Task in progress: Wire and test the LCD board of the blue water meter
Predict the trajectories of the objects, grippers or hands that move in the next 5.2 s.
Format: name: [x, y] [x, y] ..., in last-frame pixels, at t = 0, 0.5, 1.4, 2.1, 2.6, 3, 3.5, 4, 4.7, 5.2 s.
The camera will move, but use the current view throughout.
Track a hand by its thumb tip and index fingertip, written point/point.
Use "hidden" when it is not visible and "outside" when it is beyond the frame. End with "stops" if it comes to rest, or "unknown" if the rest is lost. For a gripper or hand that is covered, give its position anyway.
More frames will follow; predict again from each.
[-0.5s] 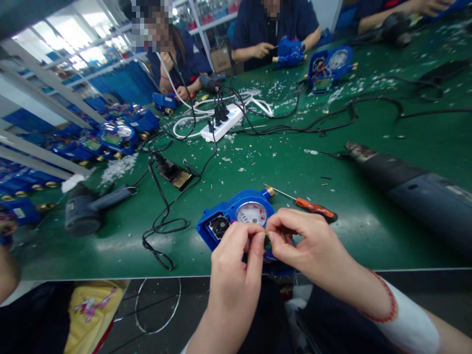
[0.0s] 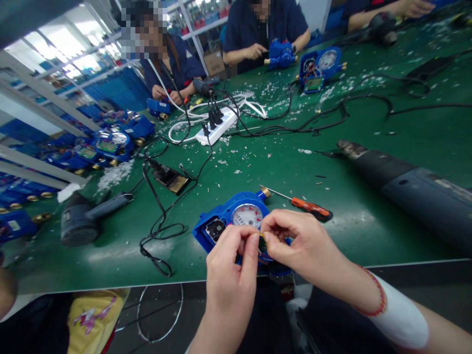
LCD board in blue housing: hidden hidden hidden [264, 289] [262, 286] [253, 289] [250, 295] stops
bundle of thin colored wires: [261, 234] [261, 234] [259, 241] [252, 252] [249, 255] [247, 255] [252, 249] [252, 247] [253, 250] [255, 252]
left hand: [253, 235]/[261, 242] [253, 236]/[259, 243] [251, 237]/[258, 245] [241, 295]/[258, 280] [255, 294]/[267, 272] [255, 296]/[256, 273] [259, 311]/[243, 293] [252, 309]/[243, 288] [248, 308]/[241, 279] [244, 304]/[237, 274]
right hand: [269, 235]/[265, 243] [271, 231]/[267, 242] [260, 251]/[263, 254] [273, 264]/[272, 269] [276, 263]/[264, 266] [259, 271]/[263, 274] [258, 252]/[268, 260] [254, 274]/[267, 273] [261, 240]/[270, 252] [263, 253]/[271, 257]

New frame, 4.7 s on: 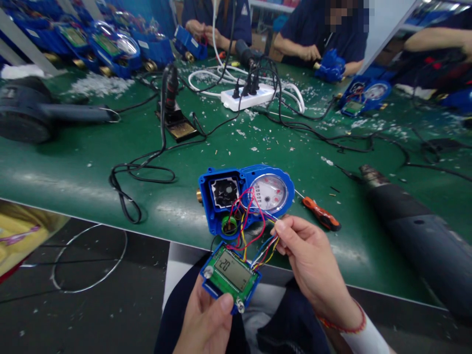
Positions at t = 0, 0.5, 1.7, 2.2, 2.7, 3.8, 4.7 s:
left hand: [231, 288]/[223, 256] [229, 283]/[222, 249] [230, 286]/[229, 254] [229, 286]/[228, 256] [231, 283]/[227, 257] [231, 280]/[222, 254] [238, 284]/[213, 265]
right hand: [274, 221]/[274, 237] [272, 234]/[272, 243] [273, 232]/[274, 243] [274, 232]/[271, 245] [272, 242]/[272, 241] [278, 242]/[278, 249] [271, 243]/[273, 249]

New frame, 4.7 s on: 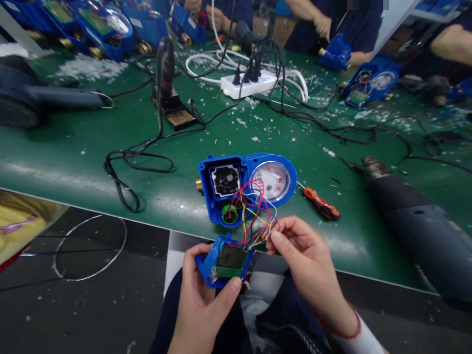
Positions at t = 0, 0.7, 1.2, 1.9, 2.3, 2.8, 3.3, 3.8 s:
LCD board in blue housing: [228, 264] [253, 261] [262, 257] [272, 261] [270, 258] [266, 256] stops
bundle of thin colored wires: [256, 219] [261, 211] [261, 211] [258, 209] [257, 210] [255, 210] [254, 210] [249, 210]
left hand: [238, 271]/[213, 252] [252, 274]/[261, 240] [265, 233]/[262, 224] [261, 226]/[268, 225] [256, 226]/[261, 232] [252, 229]/[258, 236] stops
right hand: [271, 231]/[273, 237] [281, 225]/[283, 231] [278, 227]/[280, 229] [275, 227]/[274, 229] [274, 227]/[274, 232] [270, 229]/[271, 235] [271, 230]/[272, 236] [259, 237]/[253, 245]

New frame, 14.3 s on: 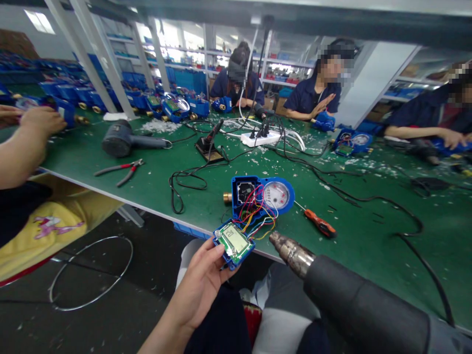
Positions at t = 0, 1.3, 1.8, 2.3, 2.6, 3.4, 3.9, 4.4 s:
LCD board in blue housing: [234, 243] [236, 247] [243, 251] [249, 252] [249, 252] [270, 250] stops
bundle of thin colored wires: [257, 217] [257, 217] [257, 217] [257, 217] [262, 220] [265, 212] [265, 214] [264, 216]
left hand: [224, 245]/[228, 234] [227, 248]/[231, 234] [234, 254]/[239, 242] [241, 253]/[246, 243] [245, 257]/[248, 247] [269, 225]/[271, 233] [267, 223]/[266, 230] [265, 237]/[265, 234]

